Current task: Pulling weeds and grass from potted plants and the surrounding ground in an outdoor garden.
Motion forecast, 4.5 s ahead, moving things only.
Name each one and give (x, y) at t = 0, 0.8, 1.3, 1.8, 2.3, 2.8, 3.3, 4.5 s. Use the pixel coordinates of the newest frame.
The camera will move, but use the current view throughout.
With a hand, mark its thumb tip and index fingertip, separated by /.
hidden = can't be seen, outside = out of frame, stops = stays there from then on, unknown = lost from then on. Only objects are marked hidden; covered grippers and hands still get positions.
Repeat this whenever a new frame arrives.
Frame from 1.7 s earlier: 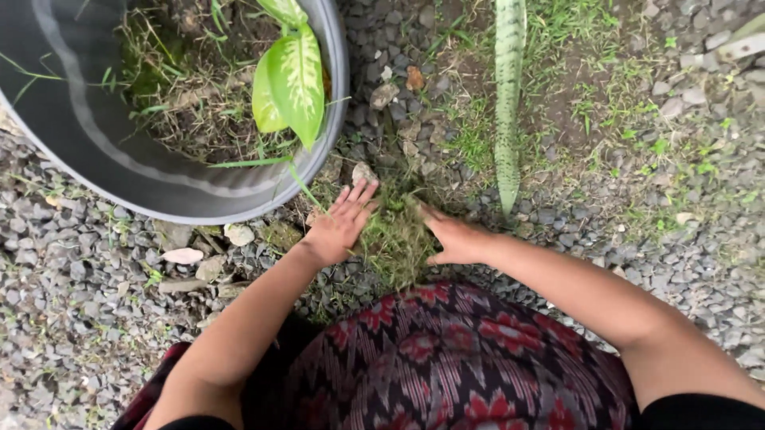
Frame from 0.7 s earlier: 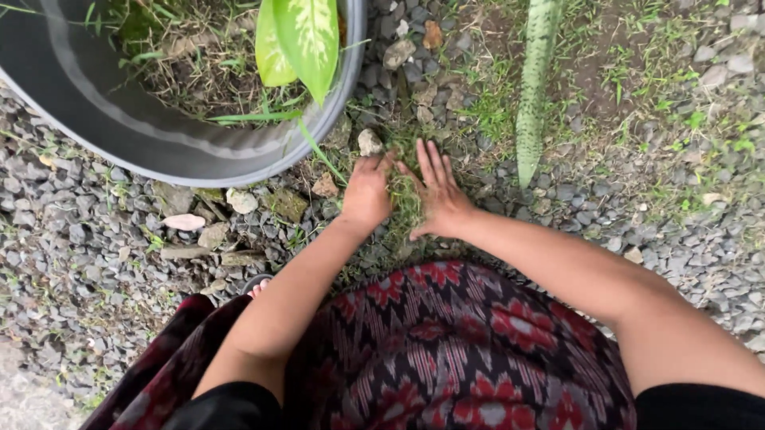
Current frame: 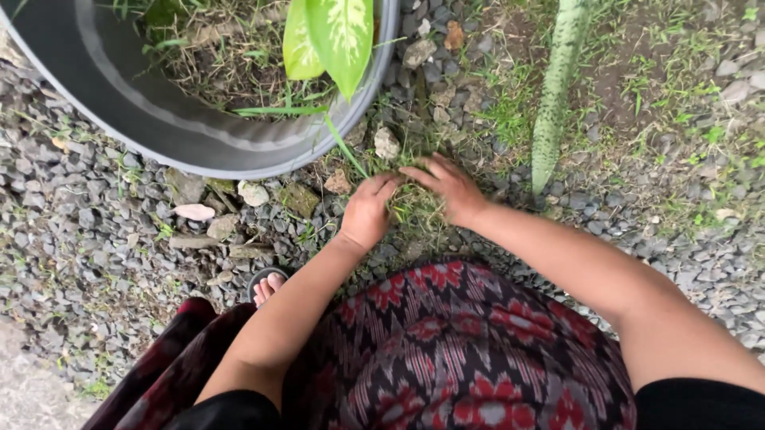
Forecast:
clump of pulled grass and weeds: (414, 203) (383, 198) (491, 112) (606, 124) (616, 237) outside hidden hidden
left hand: (403, 201)/(406, 182) (332, 202)/(311, 168) (363, 201)/(358, 173) (449, 200)/(465, 161) (473, 211)/(452, 226) unknown
right hand: (435, 211)/(406, 167) (382, 190)/(384, 154) (530, 99)/(521, 100) (666, 147)/(640, 134) (684, 245)/(643, 231) unknown

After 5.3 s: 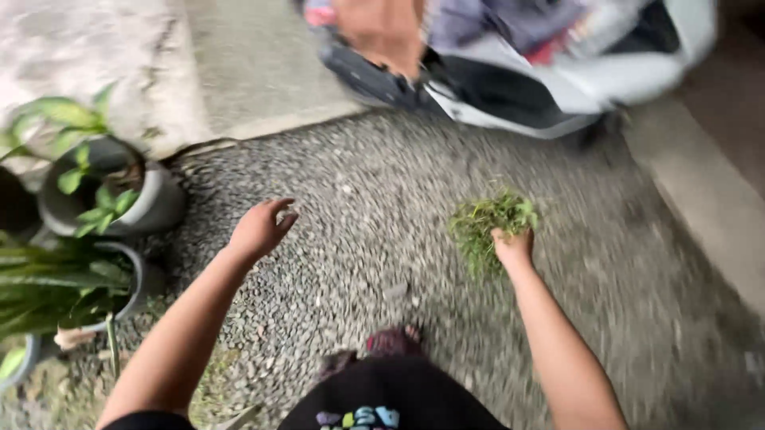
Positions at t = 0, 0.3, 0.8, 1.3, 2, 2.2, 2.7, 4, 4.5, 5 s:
clump of pulled grass and weeds: (490, 225) (409, 128) (345, 30) outside outside outside outside outside outside outside
left hand: (295, 219)/(293, 203) (254, 200)/(247, 190) (215, 111)/(209, 109) (154, 30)/(150, 36) outside outside outside outside outside outside
right hand: (491, 227)/(501, 220) (412, 130)/(424, 116) (341, 27)/(364, 13) outside outside outside outside outside outside outside

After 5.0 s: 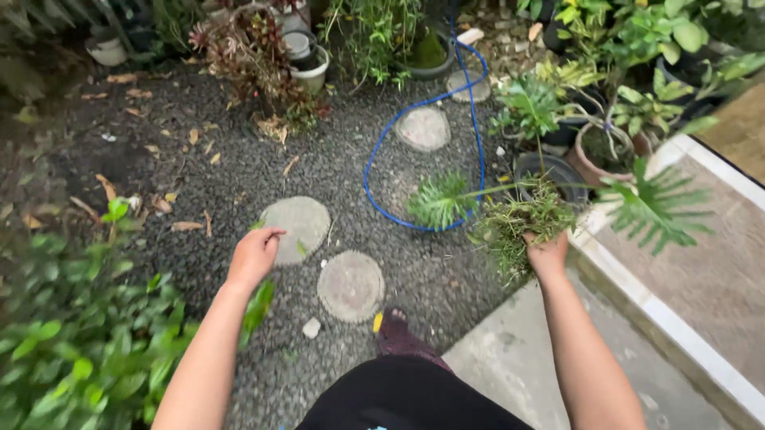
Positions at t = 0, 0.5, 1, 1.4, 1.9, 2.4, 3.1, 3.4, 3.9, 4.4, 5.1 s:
clump of pulled grass and weeds: (524, 221) (490, 119) (490, 63) (504, 34) (528, 22) outside outside outside outside outside outside
left hand: (274, 239)/(284, 233) (297, 145)/(296, 144) (369, 18)/(370, 15) outside outside outside outside outside outside outside outside
right hand: (521, 235)/(539, 219) (491, 120)/(503, 113) (496, 60)/(505, 61) (519, 28)/(523, 32) (545, 15)/(543, 21) outside outside outside outside outside outside

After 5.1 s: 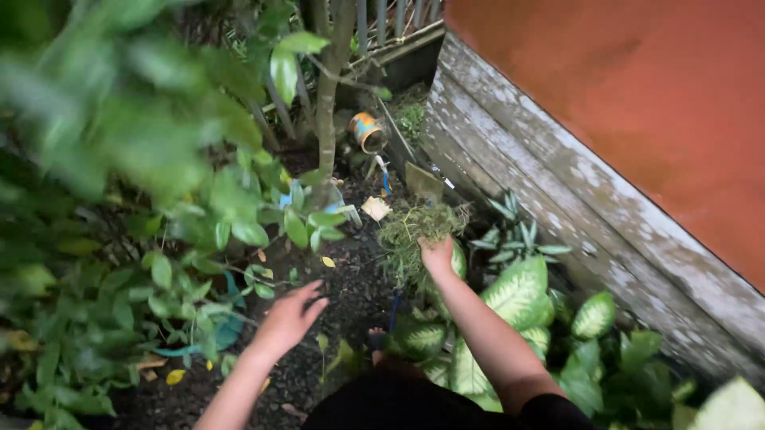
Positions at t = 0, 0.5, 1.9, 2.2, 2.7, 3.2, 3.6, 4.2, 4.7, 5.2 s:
clump of pulled grass and weeds: (421, 235) (402, 136) hidden hidden hidden hidden hidden hidden hidden hidden
left hand: (325, 301)/(321, 280) (328, 236)/(325, 220) (377, 205)/(375, 191) (380, 239)/(384, 220) (408, 275)/(419, 269) (474, 349)/(480, 336) (471, 352)/(481, 341) outside outside outside
right hand: (421, 237)/(432, 233) (395, 108)/(414, 124) (520, 227)/(517, 224) (558, 345)/(555, 347) outside outside outside outside outside outside

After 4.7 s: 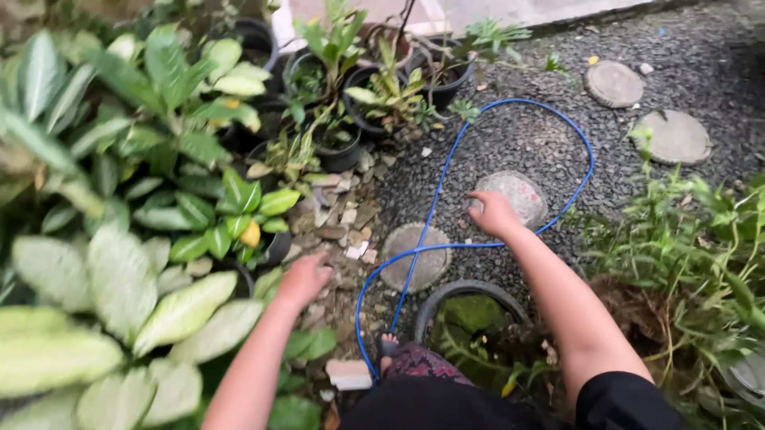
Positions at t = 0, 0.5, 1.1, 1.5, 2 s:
left hand: (329, 269)/(325, 256) (304, 158)/(297, 149) (380, 124)/(374, 124) (434, 82)/(430, 85) (459, 49)/(449, 51)
right hand: (468, 211)/(466, 196) (484, 177)/(485, 169) (560, 142)/(566, 141) (591, 138)/(595, 133) (622, 117)/(621, 117)

